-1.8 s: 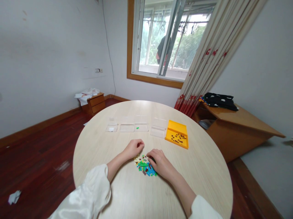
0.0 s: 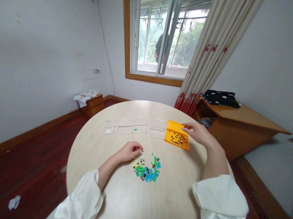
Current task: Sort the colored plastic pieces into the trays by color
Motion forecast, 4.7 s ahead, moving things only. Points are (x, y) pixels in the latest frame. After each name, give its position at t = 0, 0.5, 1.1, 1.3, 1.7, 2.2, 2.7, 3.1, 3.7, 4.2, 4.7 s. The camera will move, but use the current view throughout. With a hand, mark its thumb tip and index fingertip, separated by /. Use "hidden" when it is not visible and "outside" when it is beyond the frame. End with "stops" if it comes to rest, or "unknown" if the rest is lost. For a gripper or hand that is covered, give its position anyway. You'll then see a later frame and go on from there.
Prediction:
left hand: (141, 152)/(143, 152) (132, 159)/(137, 160) (134, 152)/(136, 155) (127, 140)/(128, 141) (110, 130)/(112, 130) (107, 130)/(109, 130) (133, 149)/(132, 149) (133, 160)/(132, 157) (132, 166)/(134, 161) (132, 161)/(134, 161) (132, 160)/(133, 160)
right hand: (182, 128)/(180, 125) (165, 135)/(161, 131) (164, 139)/(160, 133) (157, 148)/(154, 152) (147, 160)/(145, 160) (151, 164)/(147, 162) (147, 160)/(144, 159) (149, 161)/(146, 161) (148, 157)/(146, 158) (147, 156)/(144, 157) (152, 150)/(149, 152)

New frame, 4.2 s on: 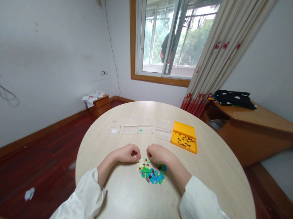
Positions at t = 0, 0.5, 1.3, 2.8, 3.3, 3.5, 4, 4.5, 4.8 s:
left hand: (138, 161)/(139, 162) (138, 160)/(139, 161) (140, 151)/(139, 151) (123, 133)/(123, 132) (138, 160)/(142, 158) (137, 159)/(142, 160) (139, 150)/(139, 152) (113, 128)/(114, 129) (114, 128)/(114, 128)
right hand: (153, 157)/(150, 159) (158, 152)/(155, 153) (191, 136)/(189, 136) (156, 153)/(154, 154) (184, 137)/(183, 139) (189, 137)/(189, 138) (173, 141)/(171, 139) (163, 162)/(158, 162) (165, 172)/(161, 170)

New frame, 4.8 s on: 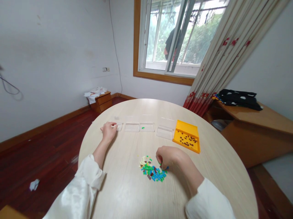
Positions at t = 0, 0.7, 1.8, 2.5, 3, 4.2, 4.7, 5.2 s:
brown rectangular plastic piece: (161, 166) (165, 144) hidden hidden hidden hidden hidden hidden
left hand: (116, 125)/(116, 125) (142, 156)/(145, 155) (141, 160)/(146, 160) (141, 159)/(145, 160) (142, 156)/(144, 159) (118, 124)/(118, 122) (142, 150)/(142, 149) (143, 158)/(146, 156)
right hand: (166, 170)/(162, 168) (167, 145)/(167, 147) (187, 128)/(187, 127) (181, 130)/(180, 129) (179, 130)/(177, 129) (179, 131)/(177, 132) (171, 162)/(171, 162) (170, 162)/(166, 159)

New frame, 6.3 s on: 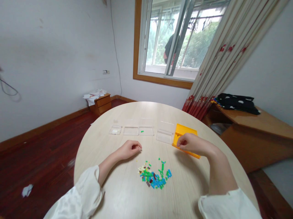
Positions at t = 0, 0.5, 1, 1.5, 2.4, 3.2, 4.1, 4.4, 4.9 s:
small cream plastic piece: (141, 149) (140, 148) (116, 124) hidden hidden hidden hidden hidden hidden
left hand: (141, 150)/(141, 151) (142, 149)/(139, 150) (115, 126)/(118, 124) (114, 126)/(115, 124) (136, 164)/(138, 160) (146, 167)/(148, 167) (146, 166)/(146, 169) (141, 153)/(142, 155) (116, 129)/(117, 129)
right hand: (182, 147)/(179, 151) (195, 133)/(199, 125) (189, 136)/(190, 126) unknown

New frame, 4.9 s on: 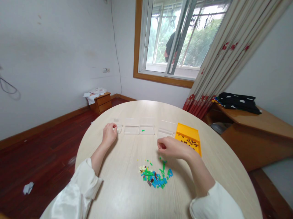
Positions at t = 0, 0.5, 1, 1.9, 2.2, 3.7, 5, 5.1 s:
left hand: (116, 127)/(117, 128) (117, 128)/(118, 127) (148, 172)/(150, 170) (144, 164)/(148, 166) (144, 158)/(147, 159) (134, 139)/(134, 140) (137, 146)/(135, 147) (138, 147)/(135, 149)
right hand: (162, 151)/(161, 153) (191, 137)/(192, 140) (183, 135)/(184, 136) (169, 144)/(169, 142) (156, 154)/(154, 154) (188, 137)/(187, 139) (159, 173)/(156, 172) (158, 177)/(156, 172)

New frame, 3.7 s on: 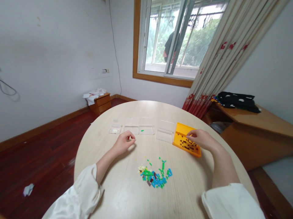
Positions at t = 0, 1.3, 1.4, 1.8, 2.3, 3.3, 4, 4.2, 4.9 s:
left hand: (134, 139)/(133, 141) (137, 146)/(135, 148) (137, 147)/(135, 149) (136, 146)/(134, 148) (136, 147)/(134, 149) (136, 147)/(134, 149) (143, 165)/(146, 167) (140, 164)/(145, 167) (131, 139)/(132, 140)
right hand: (187, 137)/(186, 139) (158, 173)/(155, 171) (157, 176)/(155, 172) (159, 172)/(156, 171) (165, 161)/(162, 162) (191, 133)/(190, 133) (190, 132)/(188, 133) (189, 133)/(188, 133) (188, 133)/(186, 133)

